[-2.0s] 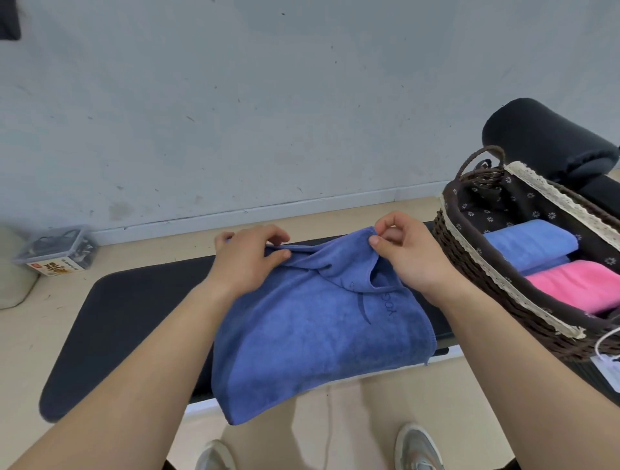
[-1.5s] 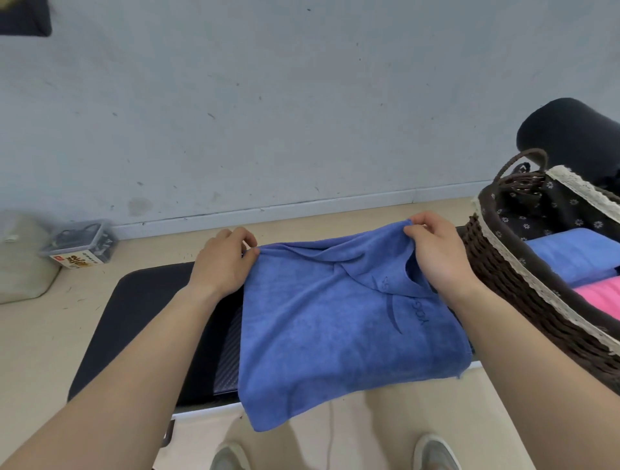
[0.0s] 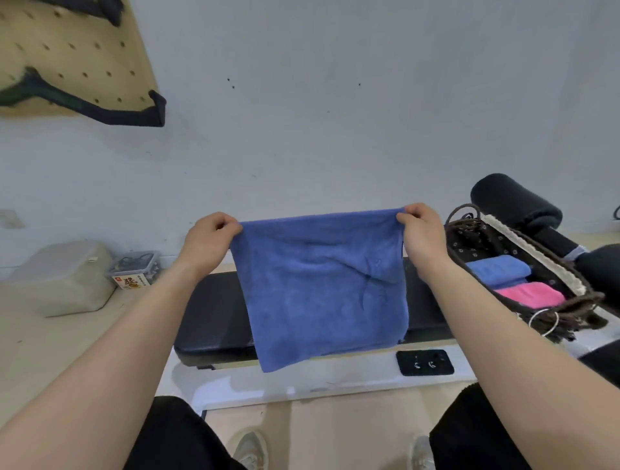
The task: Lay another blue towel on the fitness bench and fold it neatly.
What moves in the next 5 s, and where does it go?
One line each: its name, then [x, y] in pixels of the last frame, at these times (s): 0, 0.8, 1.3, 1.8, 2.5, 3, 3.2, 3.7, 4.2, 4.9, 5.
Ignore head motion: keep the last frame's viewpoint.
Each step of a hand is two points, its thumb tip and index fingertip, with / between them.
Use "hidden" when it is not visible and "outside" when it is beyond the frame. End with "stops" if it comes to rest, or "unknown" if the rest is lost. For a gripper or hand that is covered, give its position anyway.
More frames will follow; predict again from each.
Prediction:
blue towel: [323, 286] [319, 286] [328, 298] [325, 277] [324, 293] [323, 294] [327, 295] [325, 298] [320, 298] [316, 297] [315, 295]
left hand: [235, 226]/[240, 232] [227, 224]/[231, 225] [263, 233]/[262, 236] [264, 234]/[265, 237] [258, 320]/[257, 319] [269, 320]/[261, 320] [296, 292]/[294, 287] [314, 290]/[304, 266] [278, 288]/[269, 269] [271, 281]/[264, 278] [272, 271]/[265, 264]
right hand: [402, 216]/[397, 217] [408, 214]/[402, 218] [388, 228]/[386, 230] [380, 235]/[378, 235] [396, 313]/[391, 311] [399, 315]/[392, 317] [371, 289]/[365, 287] [341, 289]/[352, 267] [354, 287]/[366, 267] [328, 319]/[323, 296] [324, 319]/[321, 295]

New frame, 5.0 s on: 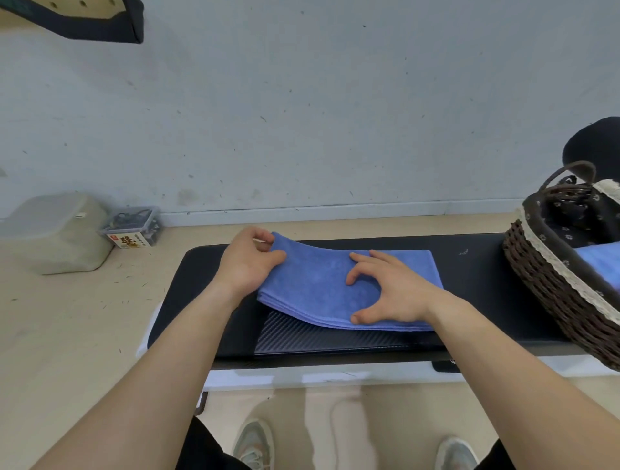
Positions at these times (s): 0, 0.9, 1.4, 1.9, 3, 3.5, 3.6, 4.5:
blue towel: [341, 288] [370, 290] [361, 281] [375, 286] [370, 284] [369, 284] [367, 288] [380, 316]
left hand: [282, 251]/[272, 239] [385, 260]/[391, 242] [404, 273]/[410, 259] [400, 272]/[414, 260] [362, 266]/[352, 238] [349, 265]/[328, 233] [336, 272]/[315, 258] [353, 298]/[340, 293]
right hand: [354, 323]/[349, 287] [407, 303]/[406, 274] [410, 302]/[406, 275] [432, 260]/[417, 239] [379, 283]/[391, 250] [380, 282]/[392, 251] [382, 289]/[396, 257] [391, 295]/[394, 284]

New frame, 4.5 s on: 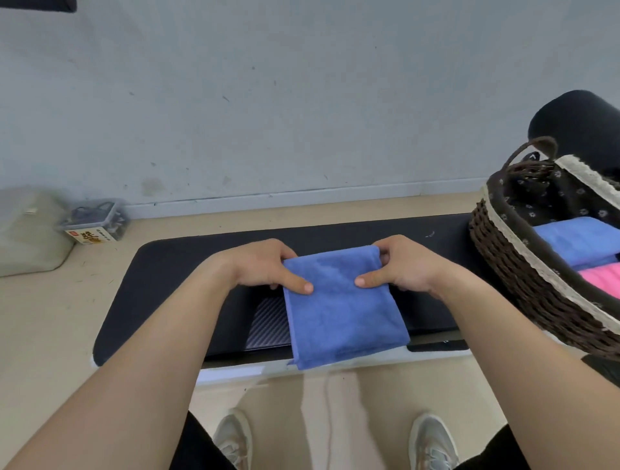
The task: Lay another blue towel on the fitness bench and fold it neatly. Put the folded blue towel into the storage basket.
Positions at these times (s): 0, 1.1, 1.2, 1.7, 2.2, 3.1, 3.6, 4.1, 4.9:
blue towel: [342, 306] [340, 280] [340, 285] [337, 295] [335, 299] [338, 308] [339, 304] [524, 228] [562, 202]
left hand: [314, 290]/[301, 284] [298, 261]/[302, 250] [298, 274]/[304, 262] [291, 312]/[299, 303] [338, 244]/[324, 259] [325, 258]/[317, 256] [337, 293]/[323, 281] [507, 208]/[465, 207] [534, 188]/[543, 182]
right hand: [354, 284]/[357, 272] [375, 267]/[374, 254] [373, 267]/[376, 261] [360, 266]/[388, 288] [347, 289]/[372, 289] [352, 260]/[362, 259] [350, 285]/[356, 280] [565, 212]/[560, 196] [586, 197]/[589, 180]

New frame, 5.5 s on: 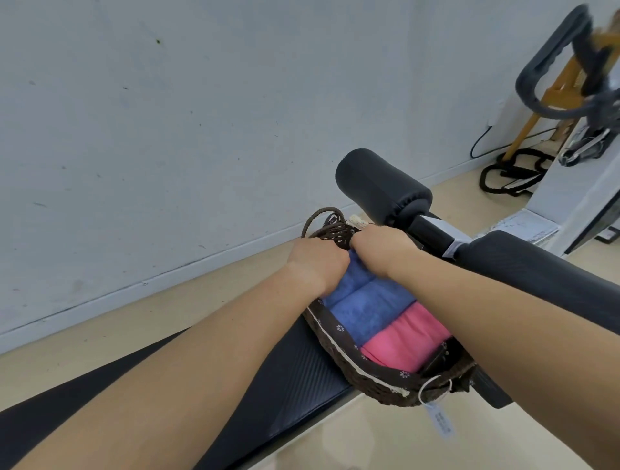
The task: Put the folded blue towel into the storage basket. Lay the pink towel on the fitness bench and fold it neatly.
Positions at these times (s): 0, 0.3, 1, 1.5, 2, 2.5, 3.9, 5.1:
blue towel: [353, 271] [350, 272] [339, 275] [330, 277] hidden hidden hidden hidden
left hand: [329, 262]/[332, 267] [327, 273]/[329, 276] [209, 366]/[210, 331] [114, 330]/[112, 310] outside unknown
right hand: [371, 245]/[361, 249] [377, 261]/[355, 261] [293, 320]/[312, 314] [173, 318]/[186, 289] outside/[6, 252] unknown

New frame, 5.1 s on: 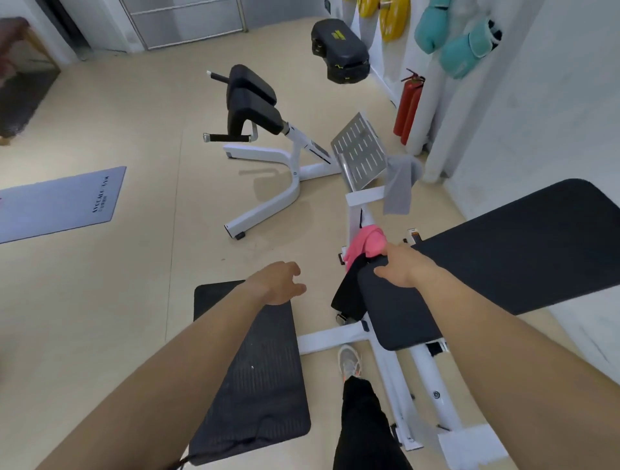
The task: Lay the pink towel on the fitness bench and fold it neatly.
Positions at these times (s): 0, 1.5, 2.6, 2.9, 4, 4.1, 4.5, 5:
pink towel: [366, 243] [370, 240] [343, 385] outside hidden hidden hidden hidden
left hand: [304, 285]/[297, 269] [361, 231]/[360, 233] [372, 337]/[357, 339] outside unknown
right hand: [380, 268]/[380, 258] [377, 228]/[379, 230] [369, 377]/[397, 396] outside unknown

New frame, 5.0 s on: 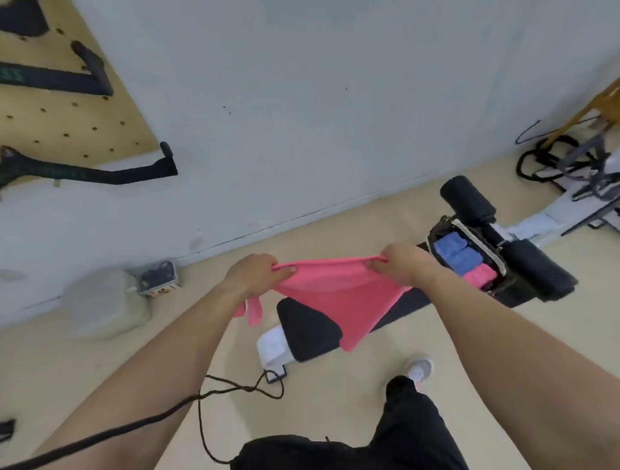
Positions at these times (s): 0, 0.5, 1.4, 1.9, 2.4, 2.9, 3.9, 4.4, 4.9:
pink towel: [337, 291] [368, 278] [355, 304] [363, 313] [364, 314] [356, 310] stops
left hand: [294, 266]/[268, 281] [322, 304]/[313, 314] [316, 278]/[306, 285] [325, 308]/[315, 303] [295, 322]/[291, 315] [278, 308]/[274, 306] [341, 295]/[327, 284] [392, 269]/[385, 257] [410, 264]/[404, 250]
right hand: [369, 260]/[394, 273] [408, 266]/[420, 272] [366, 258]/[375, 254] [378, 279]/[378, 269] [344, 316]/[341, 304] [319, 322]/[311, 306] [360, 293]/[361, 275] [401, 293]/[402, 274] [413, 290]/[415, 273]

